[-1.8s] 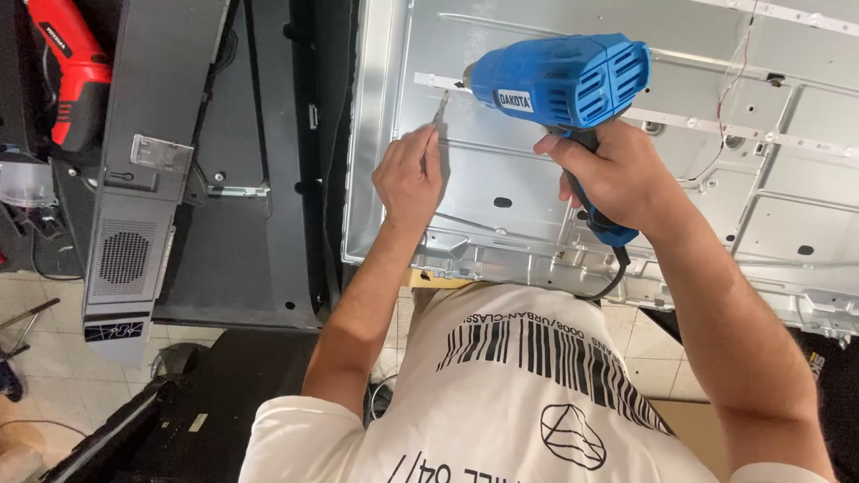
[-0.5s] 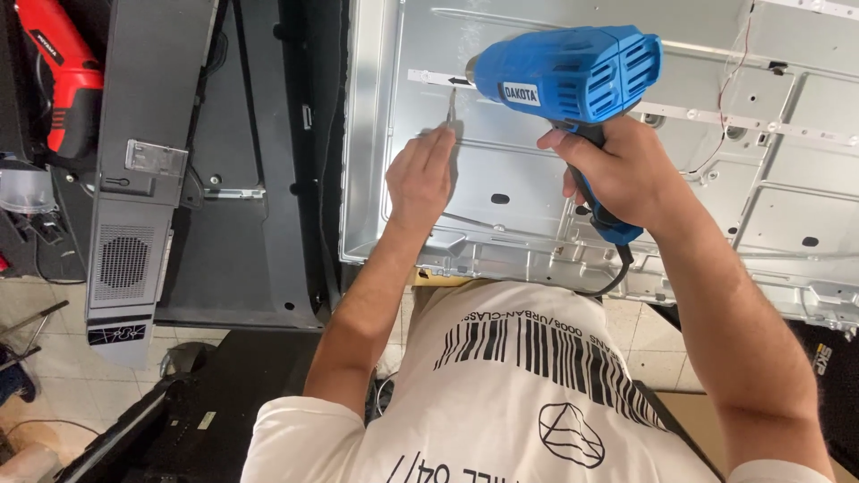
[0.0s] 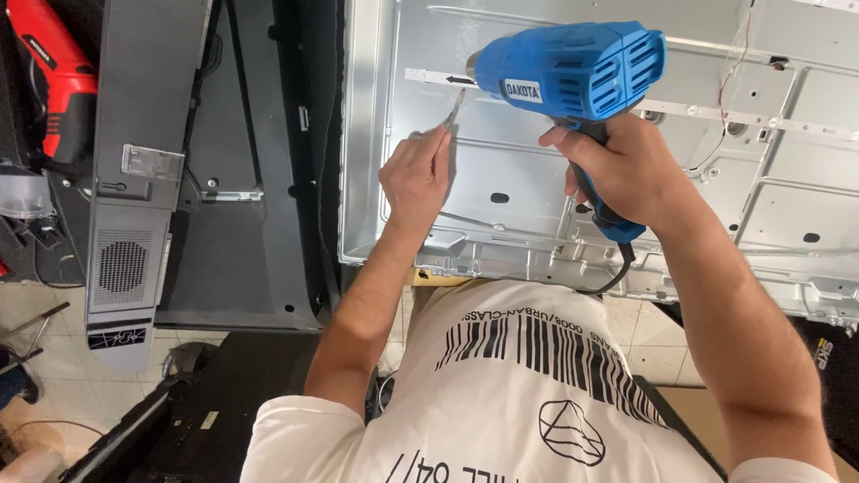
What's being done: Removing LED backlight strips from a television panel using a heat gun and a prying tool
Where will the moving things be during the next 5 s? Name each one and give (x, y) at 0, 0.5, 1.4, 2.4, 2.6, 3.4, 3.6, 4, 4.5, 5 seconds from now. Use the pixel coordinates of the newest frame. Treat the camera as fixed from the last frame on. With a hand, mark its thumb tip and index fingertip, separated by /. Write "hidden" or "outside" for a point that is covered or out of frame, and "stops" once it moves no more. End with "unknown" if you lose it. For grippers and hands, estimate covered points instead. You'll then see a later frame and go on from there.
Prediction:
blue Dakota heat gun: (572, 83) (574, 80) (585, 82) (583, 79) (584, 79) (580, 79) (583, 78) (585, 76) (585, 76) (603, 78)
thin metal prying tool: (455, 110) (457, 109) (450, 101) (439, 100) (439, 100) (437, 94) (437, 92) (436, 91) (437, 87) (441, 94)
left hand: (450, 136)/(446, 128) (460, 133)/(457, 127) (442, 116)/(441, 134) (434, 123)/(433, 143) (434, 120)/(434, 143) (426, 111)/(427, 129) (426, 110)/(427, 129) (427, 109)/(426, 127) (418, 105)/(422, 120) (432, 105)/(433, 119)
right hand: (553, 130)/(557, 158) (556, 130)/(558, 154) (561, 132)/(562, 158) (559, 129)/(561, 156) (562, 131)/(563, 160) (557, 130)/(557, 152) (562, 129)/(562, 153) (564, 130)/(563, 151) (571, 132)/(555, 146) (589, 133)/(569, 147)

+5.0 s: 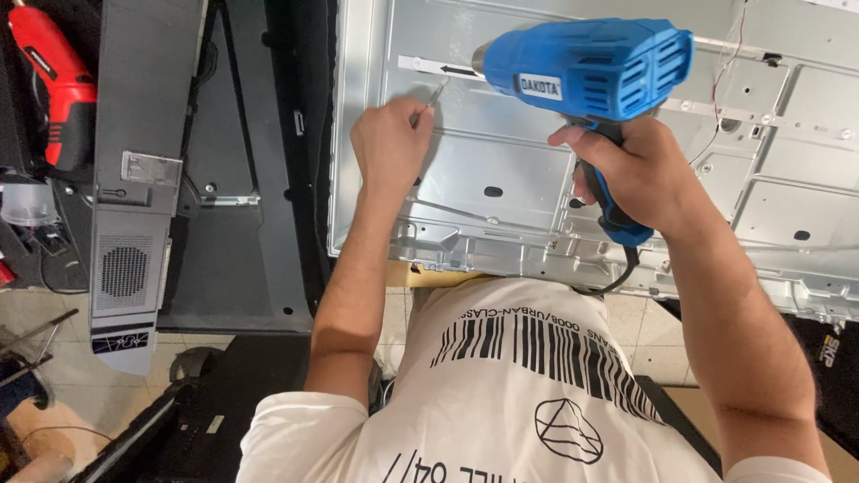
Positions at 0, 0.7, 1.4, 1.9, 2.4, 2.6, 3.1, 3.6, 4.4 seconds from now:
blue Dakota heat gun: (588, 81) (668, 116) (655, 129) (650, 129) (652, 129) (649, 129) stops
thin metal prying tool: (434, 99) (478, 107) (474, 104) (481, 105) stops
left hand: (426, 110)/(426, 123) (465, 128)/(451, 148) (461, 116)/(455, 117) (473, 119)/(470, 113) (473, 119)/(470, 125) (475, 115)/(470, 131) (468, 124)/(468, 117) (472, 127)/(472, 119) (476, 129)/(475, 122)
right hand: (576, 135)/(557, 149) (645, 160)/(616, 167) (627, 169)/(619, 194) (625, 166)/(620, 191) (626, 167)/(618, 191) (624, 167)/(615, 189) (622, 167)/(614, 189) (621, 170)/(608, 184) (620, 167)/(604, 174)

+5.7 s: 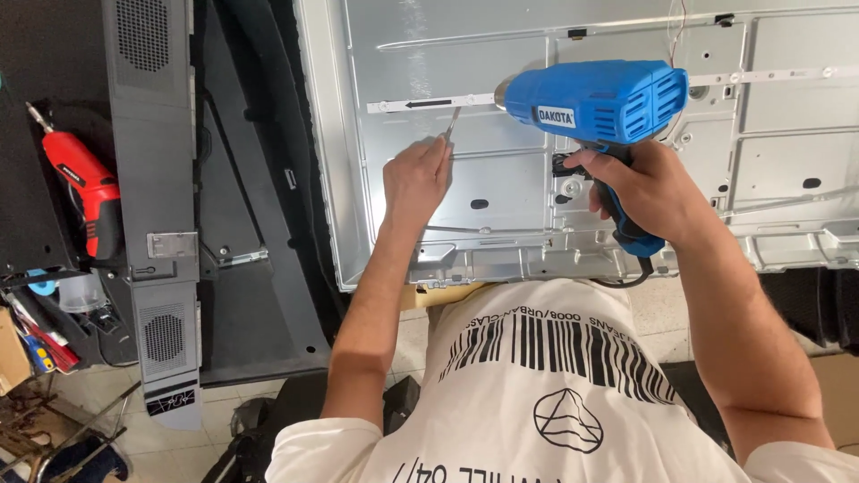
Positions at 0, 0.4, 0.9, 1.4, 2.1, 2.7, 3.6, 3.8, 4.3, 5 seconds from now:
blue Dakota heat gun: (597, 110) (601, 109) (606, 110) (610, 109) (609, 109) (610, 111) (614, 110) (615, 109) (615, 108) (722, 118)
thin metal prying tool: (451, 125) (452, 125) (450, 122) (451, 119) (451, 119) (459, 123) (462, 119) (463, 119) (465, 117) (538, 116)
white LED backlight strip: (483, 99) (483, 99) (489, 98) (492, 97) (490, 97) (491, 98) (494, 94) (495, 94) (496, 95) (571, 89)
left hand: (445, 147)/(444, 143) (445, 147)/(444, 145) (446, 139)/(434, 161) (436, 137)/(425, 161) (427, 145)/(426, 163) (449, 142)/(447, 144) (455, 135)/(445, 153) (455, 133)/(446, 153) (456, 135)/(453, 149) (525, 137)/(521, 140)
right hand: (585, 153)/(567, 170) (587, 153)/(570, 168) (593, 153)/(575, 167) (596, 153)/(576, 168) (596, 155)/(575, 168) (594, 154)/(575, 169) (601, 154)/(582, 166) (601, 153)/(582, 165) (602, 151)/(581, 164) (697, 159)/(667, 170)

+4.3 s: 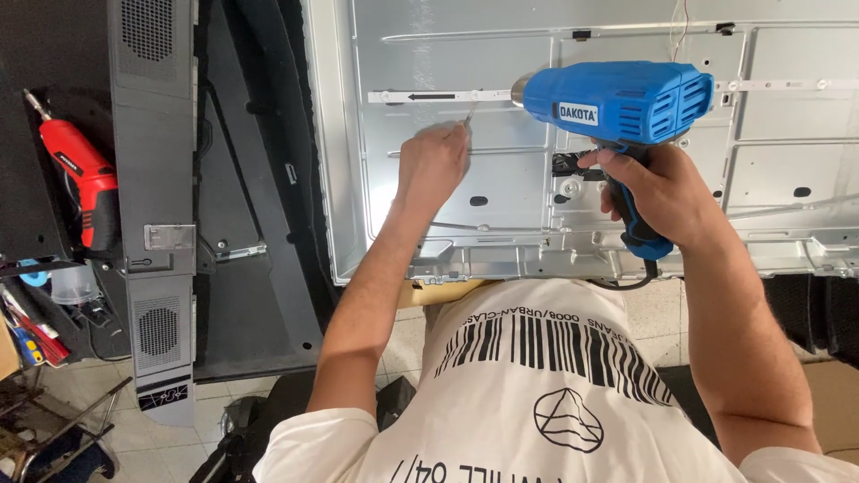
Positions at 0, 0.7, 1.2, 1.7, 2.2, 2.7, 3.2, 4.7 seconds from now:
blue Dakota heat gun: (619, 111) (723, 124) (720, 131) (718, 129) (730, 125) (741, 121) (721, 125) (718, 119)
thin metal prying tool: (468, 117) (541, 117) (539, 115) (543, 118) (548, 118) (543, 124) (534, 119) (544, 119)
white LED backlight strip: (499, 95) (576, 91) (576, 92) (580, 93) (591, 93) (590, 90) stops
left hand: (459, 135)/(455, 148) (527, 138)/(523, 141) (524, 135)/(522, 133) (528, 139)/(516, 164) (535, 140)/(534, 149) (534, 151)/(524, 144) (520, 142)/(518, 135) (535, 146)/(533, 137)
right hand: (605, 154)/(583, 166) (697, 164)/(667, 173) (696, 173)/(665, 180) (697, 173)/(664, 183) (715, 166)/(684, 176) (727, 159)/(707, 184) (698, 160)/(677, 176) (699, 157)/(673, 164)

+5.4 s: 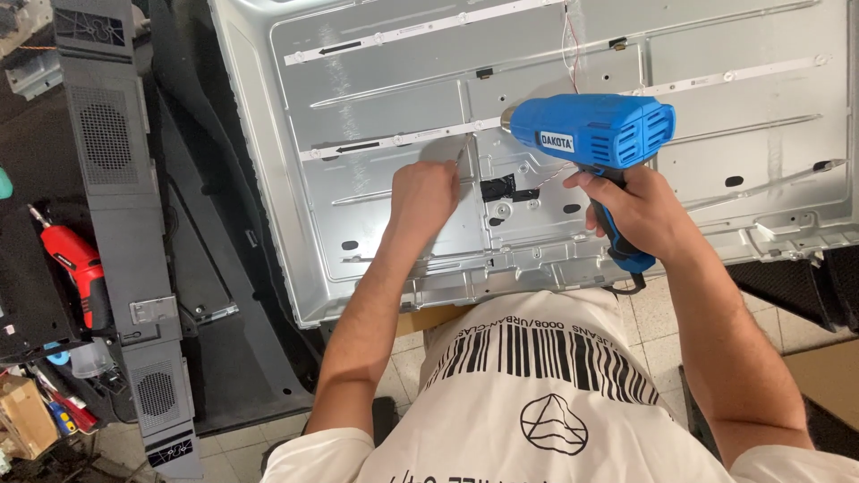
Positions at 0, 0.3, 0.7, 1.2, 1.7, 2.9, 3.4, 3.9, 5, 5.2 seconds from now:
blue Dakota heat gun: (592, 138) (591, 138) (591, 138) (592, 138) (594, 140) (603, 139) (687, 138) (690, 141) (676, 134) (677, 136)
thin metal prying tool: (460, 153) (460, 152) (458, 149) (459, 150) (460, 151) (472, 147) (522, 139) stops
white LED backlight strip: (490, 122) (489, 122) (490, 122) (490, 122) (493, 121) (499, 122) (556, 108) stops
left hand: (450, 177)/(448, 192) (447, 175)/(447, 189) (444, 172)/(445, 182) (439, 164)/(439, 173) (443, 181)/(445, 185) (466, 173)/(465, 181) (493, 175)/(506, 168) (501, 166)/(510, 153) (517, 161)/(516, 147) (513, 164)/(513, 148)
right hand: (581, 177)/(571, 184) (579, 175)/(569, 182) (579, 176)/(569, 183) (577, 175)/(571, 182) (582, 177)/(572, 184) (594, 178)/(588, 175) (669, 177)/(643, 186) (672, 179)/(644, 188) (657, 170)/(639, 176) (656, 171)/(638, 180)

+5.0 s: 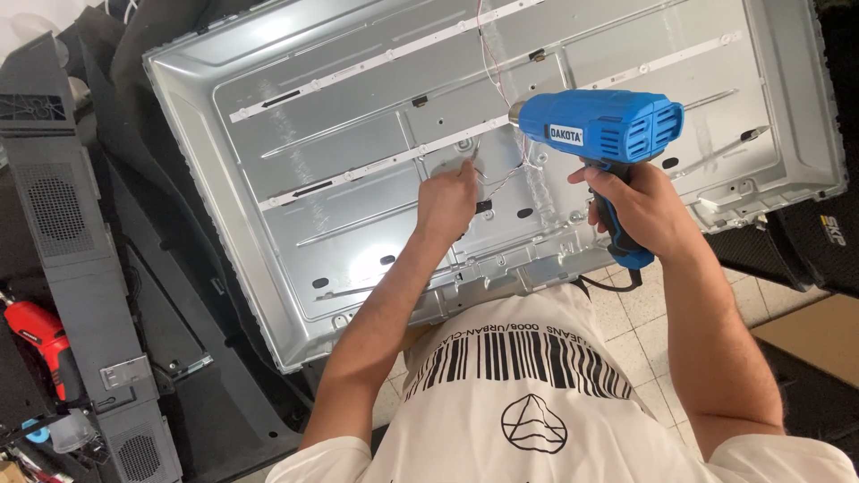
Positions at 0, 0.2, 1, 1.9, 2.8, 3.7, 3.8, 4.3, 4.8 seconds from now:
blue Dakota heat gun: (600, 134) (601, 136) (593, 136) (597, 137) (592, 137) (597, 137) (600, 138) (617, 141) (628, 140)
thin metal prying tool: (475, 152) (474, 152) (468, 151) (472, 151) (478, 142) (481, 144) (481, 144) (482, 145) (491, 136)
left hand: (469, 177)/(467, 164) (467, 180)/(464, 165) (455, 176)/(455, 173) (452, 188)/(460, 168) (463, 168)/(461, 185) (470, 160)/(466, 173) (471, 161)/(468, 174) (458, 186)/(470, 157) (455, 172)/(468, 172)
right hand: (588, 170)/(577, 177) (587, 171)/(576, 180) (581, 173)/(570, 181) (586, 175)/(573, 183) (582, 176)/(570, 184) (584, 175)/(572, 182) (587, 175)/(573, 181) (607, 180)/(585, 193) (617, 179)/(592, 190)

